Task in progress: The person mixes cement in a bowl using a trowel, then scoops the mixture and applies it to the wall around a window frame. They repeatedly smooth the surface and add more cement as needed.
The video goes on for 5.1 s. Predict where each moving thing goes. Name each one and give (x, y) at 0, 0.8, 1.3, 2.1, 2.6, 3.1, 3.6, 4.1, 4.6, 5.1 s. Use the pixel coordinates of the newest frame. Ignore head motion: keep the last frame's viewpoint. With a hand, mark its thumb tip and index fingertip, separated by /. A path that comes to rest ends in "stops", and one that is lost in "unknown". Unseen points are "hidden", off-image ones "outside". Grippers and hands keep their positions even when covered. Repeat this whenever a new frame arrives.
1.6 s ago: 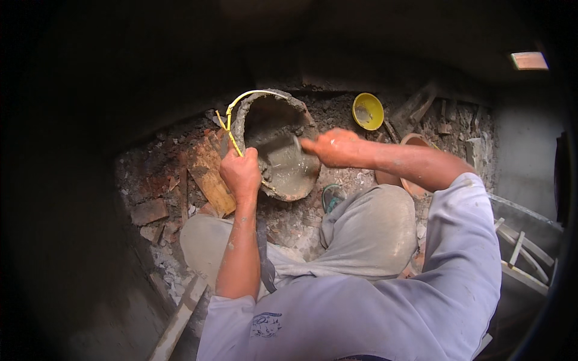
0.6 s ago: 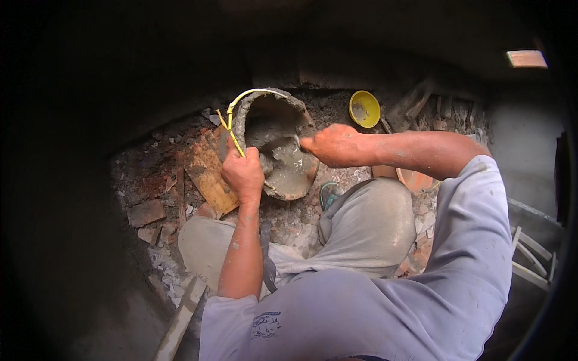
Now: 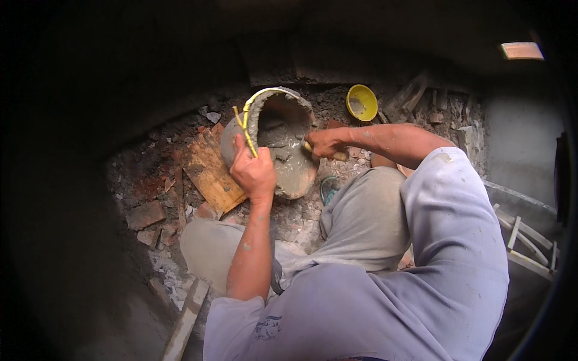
trowel with wooden handle: (302, 143) (286, 153) (281, 117) (276, 108) (294, 165) (272, 155) (273, 146) (281, 153) stops
small yellow plastic bowl: (361, 103) (361, 103) (361, 103) (361, 103) (361, 103) (361, 103) (361, 103) (357, 103) (410, 115) (401, 151)
left hand: (259, 150)/(255, 148) (232, 148)/(231, 164) (248, 147)/(245, 146) (241, 150)/(238, 161) (230, 153)/(229, 165) (231, 154)/(229, 168) (232, 151)/(230, 164) (229, 139)/(233, 159) (224, 138)/(234, 141) (225, 137)/(235, 140)
right hand: (321, 157)/(311, 151) (300, 154)/(296, 164) (306, 131)/(295, 122) (303, 121)/(297, 115) (318, 174)/(312, 170) (296, 166)/(291, 161) (295, 166)/(289, 153) (359, 117)/(365, 122) (411, 132)/(415, 129) (408, 161)/(411, 152)

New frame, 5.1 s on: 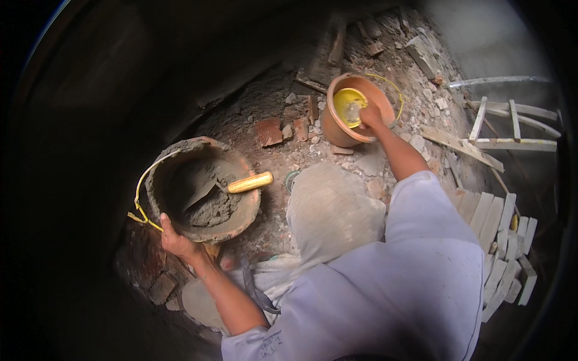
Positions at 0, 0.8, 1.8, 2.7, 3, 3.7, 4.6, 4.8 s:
trowel with wooden handle: (224, 189) (224, 189) (223, 188) (200, 165) (228, 186) (225, 192) (190, 160) (208, 154)
small yellow plastic bowl: (350, 107) (191, 145) (304, 180) stops
left hand: (160, 216)/(172, 211) (175, 216)/(176, 221) (174, 213)/(180, 222) (186, 211)/(177, 206) (182, 218)/(186, 221) (179, 216)/(184, 220) (183, 212)/(186, 211) (185, 211)/(190, 212)
right hand: (363, 112)/(362, 101) (237, 113)/(216, 94) (258, 184)/(246, 170) (221, 163)/(216, 159) (246, 193)/(245, 191) (242, 200)/(240, 193) (216, 159)/(201, 152) (231, 161)/(225, 151)

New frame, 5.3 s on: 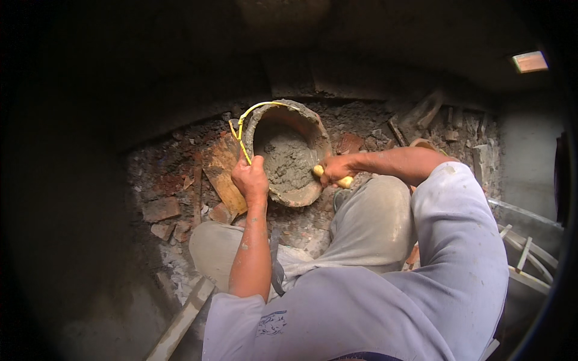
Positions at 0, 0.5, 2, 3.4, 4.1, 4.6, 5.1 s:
trowel with wooden handle: (313, 169) (296, 181) (299, 152) (312, 160) (324, 154) (348, 121) (318, 109)
left hand: (256, 158)/(255, 154) (251, 156)/(250, 170) (256, 155)/(254, 168) (258, 152)/(251, 149) (246, 146)/(251, 162) (234, 153)/(241, 153) (231, 157)/(238, 156)
right hand: (323, 184)/(325, 186) (300, 194)/(304, 195) (321, 167)/(314, 158) (333, 173)/(320, 163) (347, 164)/(343, 157) (348, 142)/(353, 144) (315, 104)/(319, 116)

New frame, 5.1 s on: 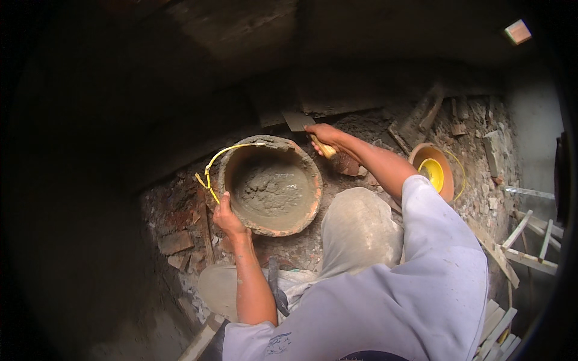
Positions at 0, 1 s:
trowel with wooden handle: (309, 132) (306, 105)
right hand: (305, 127)/(310, 139) (316, 136)/(321, 128)

